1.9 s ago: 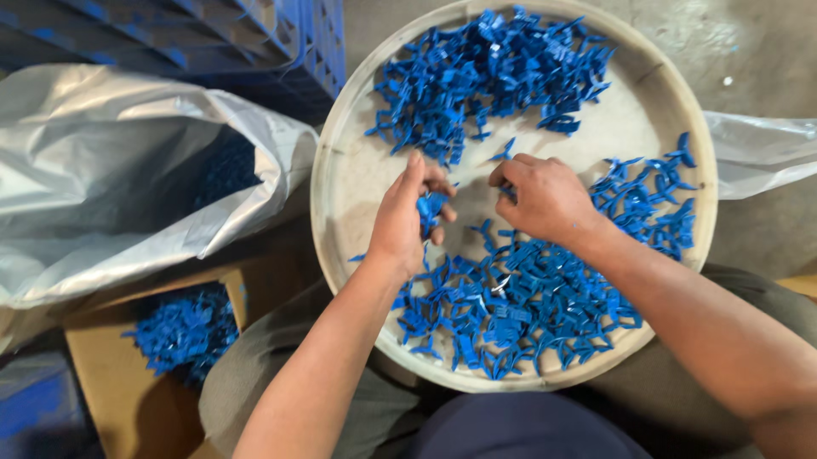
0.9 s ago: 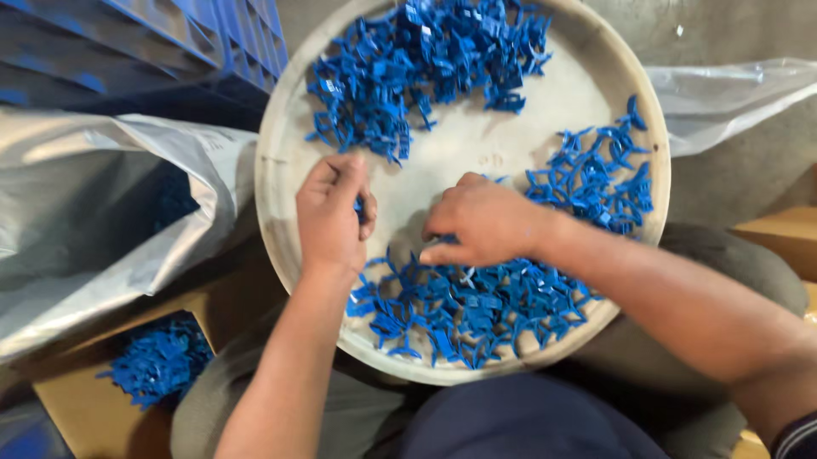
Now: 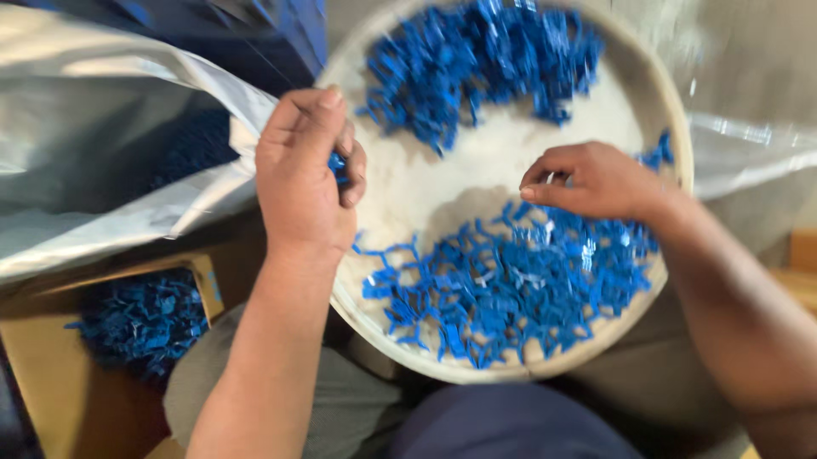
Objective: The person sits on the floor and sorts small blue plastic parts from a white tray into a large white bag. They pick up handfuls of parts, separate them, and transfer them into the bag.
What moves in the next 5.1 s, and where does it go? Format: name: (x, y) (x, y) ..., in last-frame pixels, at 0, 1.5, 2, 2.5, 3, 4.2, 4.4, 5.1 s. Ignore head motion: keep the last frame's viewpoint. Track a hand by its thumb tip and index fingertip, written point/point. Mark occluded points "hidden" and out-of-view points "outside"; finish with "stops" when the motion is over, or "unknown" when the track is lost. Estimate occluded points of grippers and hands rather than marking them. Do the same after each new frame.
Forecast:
handful of blue plastic parts: (337, 166) (224, 80) (225, 87) (192, 113) hidden (338, 112) (324, 103) (219, 107)
left hand: (325, 93)/(331, 106) (182, 43)/(223, 77) (181, 41)/(224, 77) (121, 41)/(164, 61) (135, 47)/(165, 72) (249, 4)/(343, 48) (218, 16)/(309, 26) (143, 35)/(179, 47)
right hand: (524, 194)/(523, 185) (450, 149)/(472, 133) (452, 181)/(459, 156) (470, 142)/(464, 126) (417, 184)/(407, 165) outside (355, 21)/outside (455, 154)/(456, 142)

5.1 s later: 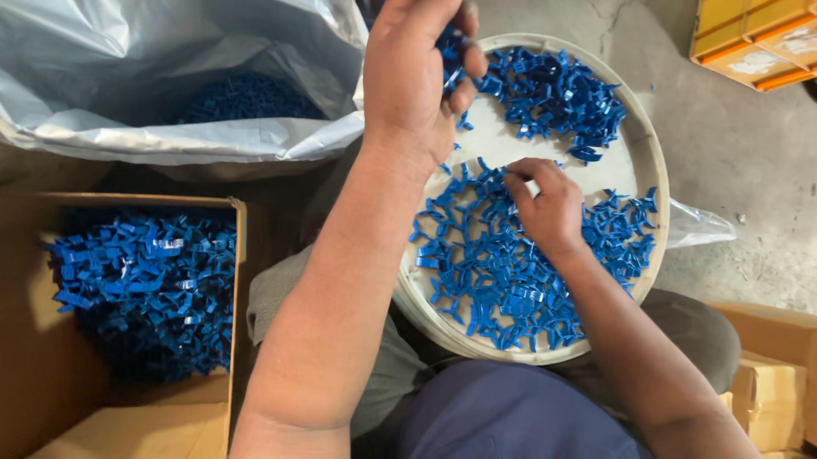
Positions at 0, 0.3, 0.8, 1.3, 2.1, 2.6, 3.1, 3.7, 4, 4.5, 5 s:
handful of blue plastic parts: (452, 57) (459, 112) (440, 250) (468, 245) (468, 228) (480, 242) (473, 215) (490, 217) (453, 187) (433, 169) (425, 170)
left hand: outside/(456, 6) (487, 51)/(484, 50) (451, 209)/(449, 208) (480, 202)/(480, 217) (498, 224)/(489, 230) (504, 253)/(490, 242) (507, 212)/(497, 218) (511, 207)/(508, 211) (455, 154)/(456, 159) (461, 149)/(453, 157) (419, 124)/(426, 137)
right hand: (511, 179)/(513, 170) (573, 175)/(565, 174) (543, 247)/(535, 235) (527, 249)/(520, 232) (505, 244)/(505, 243) (582, 210)/(568, 205) (526, 220)/(532, 220) (510, 241)/(509, 245) (495, 192)/(508, 195) (477, 157)/(484, 150) (483, 234)/(481, 225)

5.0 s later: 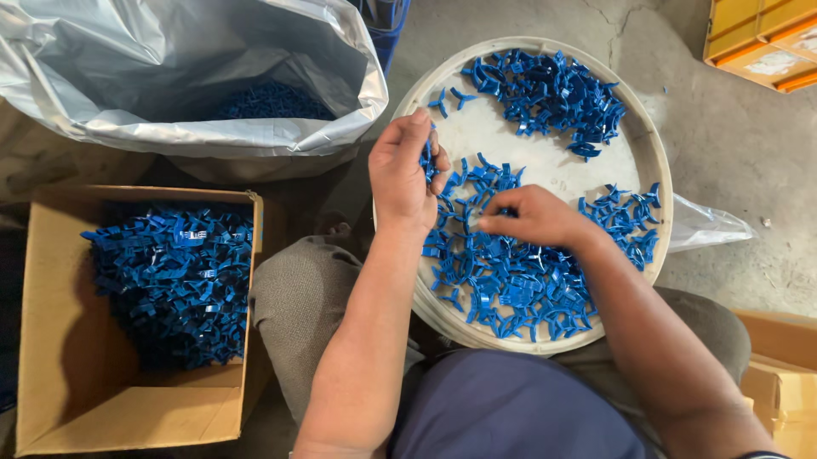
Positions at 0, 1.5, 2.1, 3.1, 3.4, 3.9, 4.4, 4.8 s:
handful of blue plastic parts: (428, 158) (455, 169) (496, 200) (470, 177) (474, 180) (467, 183) (478, 202) (508, 193)
left hand: (420, 115)/(428, 127) (456, 133)/(461, 136) (527, 191)/(521, 208) (480, 147)/(481, 145) (482, 154)/(482, 148) (466, 143)/(474, 153) (509, 170)/(492, 190) (529, 187)/(527, 186)
right hand: (487, 222)/(486, 214) (573, 213)/(572, 206) (540, 210)/(535, 200) (524, 195)/(525, 186) (480, 228)/(481, 213) (607, 197)/(598, 201) (534, 210)/(546, 209) (544, 195)/(548, 202)

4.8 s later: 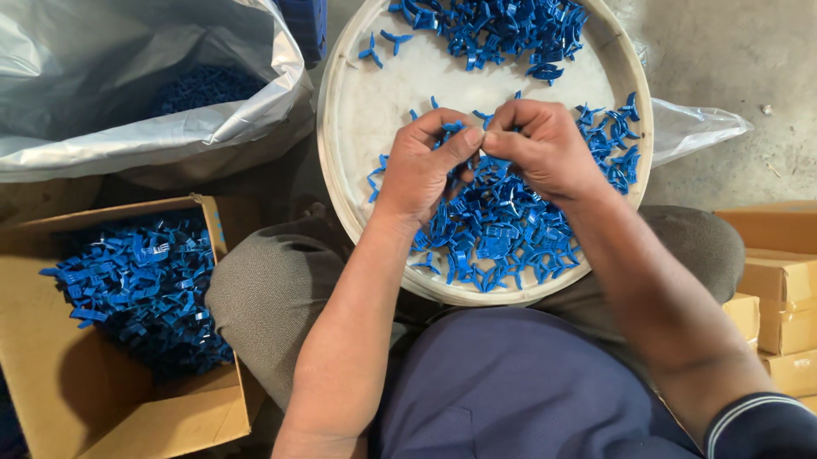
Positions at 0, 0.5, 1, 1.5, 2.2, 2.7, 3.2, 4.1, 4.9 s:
handful of blue plastic parts: (451, 143) (422, 149) (429, 91) (436, 26) hidden hidden hidden hidden hidden
left hand: (471, 130)/(470, 129) (420, 113)/(427, 113) (506, 169)/(489, 164) (315, 89)/(302, 66) (382, 126)/(368, 102) (395, 111)/(378, 97) (450, 194)/(443, 163) (462, 150)/(453, 130) (514, 159)/(497, 126)
right hand: (489, 135)/(497, 142) (514, 157)/(495, 179) (501, 129)/(471, 132) outside/(421, 5) (377, 54)/(355, 24) (412, 178)/(407, 145) (524, 212)/(507, 198) (621, 151)/(613, 126) (630, 168)/(618, 134)

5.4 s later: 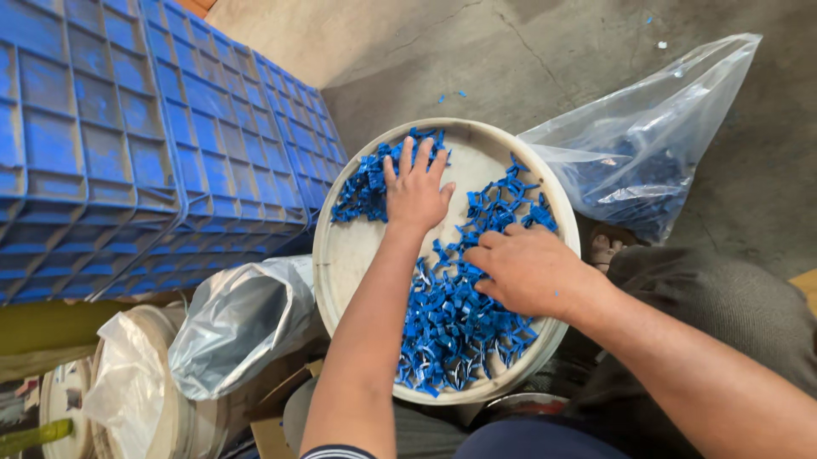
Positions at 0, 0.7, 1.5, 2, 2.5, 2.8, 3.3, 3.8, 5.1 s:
small bunch of blue plastic clips: hidden hidden hidden hidden hidden hidden hidden (275, 266) (305, 264)
left hand: (452, 188)/(443, 153) (435, 216)/(434, 201) (337, 267)/(335, 263) (319, 279)/(319, 264) (343, 305)/(333, 290) (335, 298)/(336, 293) (362, 298)/(365, 293) (264, 266)/(269, 261) (259, 245)/(284, 240)
right hand: (483, 288)/(468, 261) (482, 303)/(466, 276) (425, 312)/(413, 284) (376, 269)/(379, 249) (381, 249)/(379, 239) (370, 258)/(379, 258) (371, 287)/(381, 274) (356, 232)/(359, 213) (358, 228)/(358, 219)

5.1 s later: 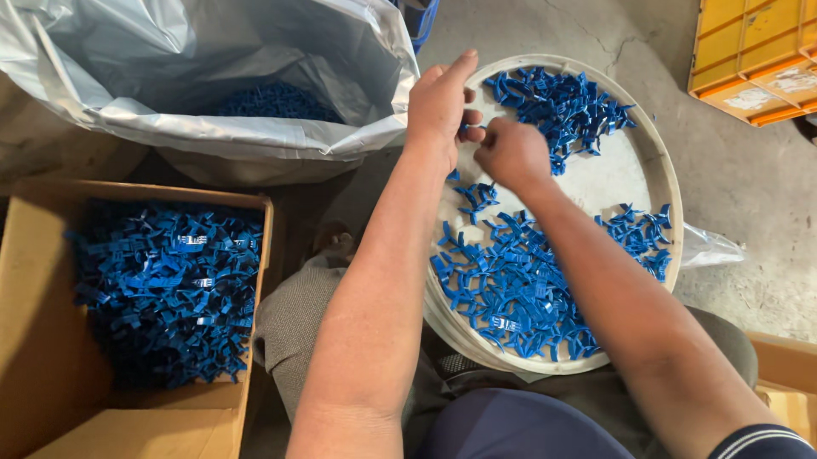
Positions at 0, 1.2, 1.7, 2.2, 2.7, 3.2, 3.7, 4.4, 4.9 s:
small bunch of blue plastic clips: (462, 128) (465, 128) (464, 127) (463, 125) (468, 134) (502, 165) (512, 158) (496, 131) (479, 142)
left hand: (471, 53)/(469, 80) (478, 48)/(476, 68) (480, 45)/(480, 64) (480, 44)/(476, 59) (491, 52)/(487, 73) (530, 100)/(524, 140) (514, 77)/(542, 134) (505, 57)/(514, 96) (511, 71)/(499, 94)
right hand: (485, 150)/(492, 144) (525, 192)/(519, 168) (522, 176)/(525, 159) (552, 181)/(553, 169) (545, 201)/(551, 198) (580, 158)/(569, 147) (553, 198)/(557, 196) (544, 205)/(540, 179) (556, 178)/(555, 172)

